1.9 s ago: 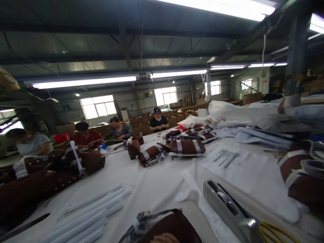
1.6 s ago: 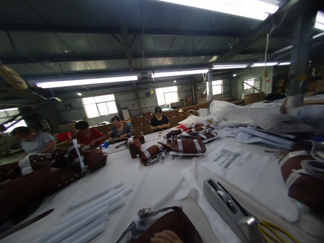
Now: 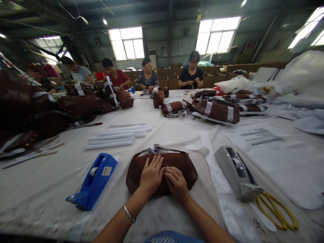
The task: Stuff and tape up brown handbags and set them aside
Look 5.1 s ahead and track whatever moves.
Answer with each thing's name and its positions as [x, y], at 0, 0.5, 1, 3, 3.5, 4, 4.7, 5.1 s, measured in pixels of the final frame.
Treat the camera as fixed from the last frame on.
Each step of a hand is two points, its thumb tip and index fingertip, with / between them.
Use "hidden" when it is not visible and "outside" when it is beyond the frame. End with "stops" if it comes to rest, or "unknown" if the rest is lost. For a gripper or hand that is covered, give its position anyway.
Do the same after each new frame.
white paper roll: [110, 145] [110, 145] [110, 145] [110, 145] [107, 139] [115, 127] [168, 209] [166, 199]
left hand: [163, 167]/[164, 157] [160, 181]/[164, 168] [163, 183]/[164, 170] [161, 189]/[167, 181] [165, 187]/[167, 181] unknown
right hand: [167, 177]/[163, 173] [167, 176]/[160, 172] [165, 173]/[163, 159] [190, 188]/[188, 194] [128, 142]/[127, 138] [145, 144]/[143, 139] [208, 209]/[198, 200] [197, 195]/[195, 187]

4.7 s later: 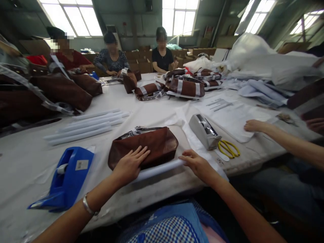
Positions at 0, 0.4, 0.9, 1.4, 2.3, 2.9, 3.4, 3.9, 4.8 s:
brown leather handbag: [143, 149] [144, 150] [144, 149] [143, 151] [135, 149] [134, 149] [131, 147] [128, 144] [140, 158]
white paper roll: [154, 171] [152, 164] [148, 165] [145, 167] [149, 158] [149, 155] [140, 157] [134, 152] hidden
translucent white wrapping strip: hidden hidden hidden hidden hidden [203, 162] [178, 165] [167, 169] [153, 131]
left hand: [137, 163]/[150, 151] [139, 165]/[152, 154] [148, 165]/[156, 155] [148, 164]/[158, 154] [137, 159]/[144, 149] [138, 159]/[145, 149] [135, 158]/[138, 148] [131, 155]/[128, 145] [144, 173]/[152, 166]
right hand: [187, 162]/[179, 158] [178, 155]/[176, 150] [170, 163]/[161, 159] [177, 159]/[175, 157] [188, 159]/[185, 151] [205, 151]/[202, 151] [174, 162]/[173, 160] [150, 163]/[149, 148] [159, 136]/[154, 138]

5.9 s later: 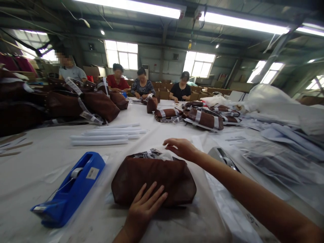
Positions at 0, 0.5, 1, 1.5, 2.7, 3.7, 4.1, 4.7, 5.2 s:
brown leather handbag: [153, 180] [154, 180] [151, 181] [151, 180] [151, 178] [147, 180] [147, 180] [149, 176] [152, 177]
translucent white wrapping strip: [166, 153] [163, 155] [160, 154] hidden [170, 170] [169, 168] [166, 156] [169, 170] [172, 177]
left hand: [157, 201]/[167, 194] [157, 200]/[167, 194] [154, 204]/[164, 195] [154, 202]/[164, 194] [154, 198]/[165, 189] [169, 200]/[174, 190] [170, 201]/[173, 194] [163, 198]/[175, 188] [160, 198]/[176, 188]
right hand: [168, 147]/[165, 146] [160, 156]/[167, 161] [161, 152]/[166, 154] unknown

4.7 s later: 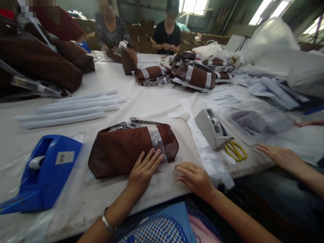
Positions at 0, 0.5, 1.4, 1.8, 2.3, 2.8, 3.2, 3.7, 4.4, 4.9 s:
brown leather handbag: [134, 150] [137, 151] [137, 148] [139, 145] [138, 145] [138, 143] stops
white paper roll: hidden hidden [123, 175] [123, 175] [136, 179] [127, 165] stops
translucent white wrapping strip: [156, 140] [159, 147] [157, 141] [157, 136] [156, 139] [155, 137] stops
left hand: [152, 166]/[163, 156] [148, 166]/[164, 156] [148, 161]/[163, 154] [149, 156]/[164, 148] [155, 162]/[163, 151] [151, 158]/[161, 151] [151, 159]/[160, 152] [151, 158]/[161, 151] [153, 160]/[161, 151] [152, 161]/[157, 154]
right hand: [178, 177]/[174, 167] [173, 179]/[172, 179] [179, 189]/[173, 186] [175, 202]/[175, 179] [166, 161]/[163, 157] [170, 158]/[166, 154] [174, 182]/[159, 173] [169, 177]/[162, 178] [167, 162]/[162, 162] [165, 154]/[160, 153]

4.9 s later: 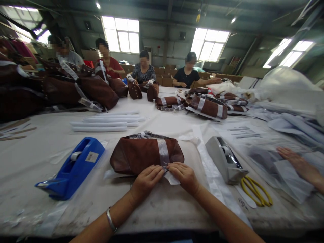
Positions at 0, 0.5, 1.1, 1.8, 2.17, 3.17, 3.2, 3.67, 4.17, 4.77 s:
piece of clear tape: hidden hidden hidden hidden hidden hidden hidden hidden [236, 162] [244, 168]
left hand: [158, 177]/[164, 171] [158, 177]/[167, 172] [159, 178]/[165, 174] [157, 179]/[164, 171] [155, 179]/[164, 172] [159, 166]/[164, 158] [159, 166]/[163, 158] [158, 164]/[161, 156] stops
right hand: [171, 171]/[167, 170] [174, 178]/[170, 179] [173, 168]/[168, 168] [171, 169]/[166, 168] [169, 166]/[166, 165] [167, 157]/[169, 156] [167, 156]/[169, 156] [205, 154]/[205, 152] [240, 163]/[238, 163] [255, 178]/[250, 178]

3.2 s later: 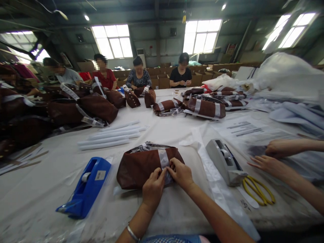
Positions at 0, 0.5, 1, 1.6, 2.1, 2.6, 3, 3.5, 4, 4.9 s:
piece of clear tape: hidden hidden [234, 166] [242, 173] [246, 179] [186, 184] [162, 160] [164, 158] hidden hidden
left hand: [162, 177]/[165, 169] [161, 175]/[163, 167] [161, 175]/[163, 167] [161, 174]/[162, 166] [161, 174]/[162, 166] [162, 174]/[164, 167] [161, 175]/[163, 166] [161, 175]/[162, 171] [149, 187]/[155, 180] [127, 189]/[136, 178]
right hand: [168, 167]/[170, 166] [203, 163]/[203, 159] [238, 167]/[238, 166] [252, 183]/[248, 181] [254, 191]/[252, 188] [188, 187]/[184, 188] [166, 166]/[165, 167] [167, 144]/[167, 140] [167, 183]/[161, 167] [148, 189]/[151, 189]

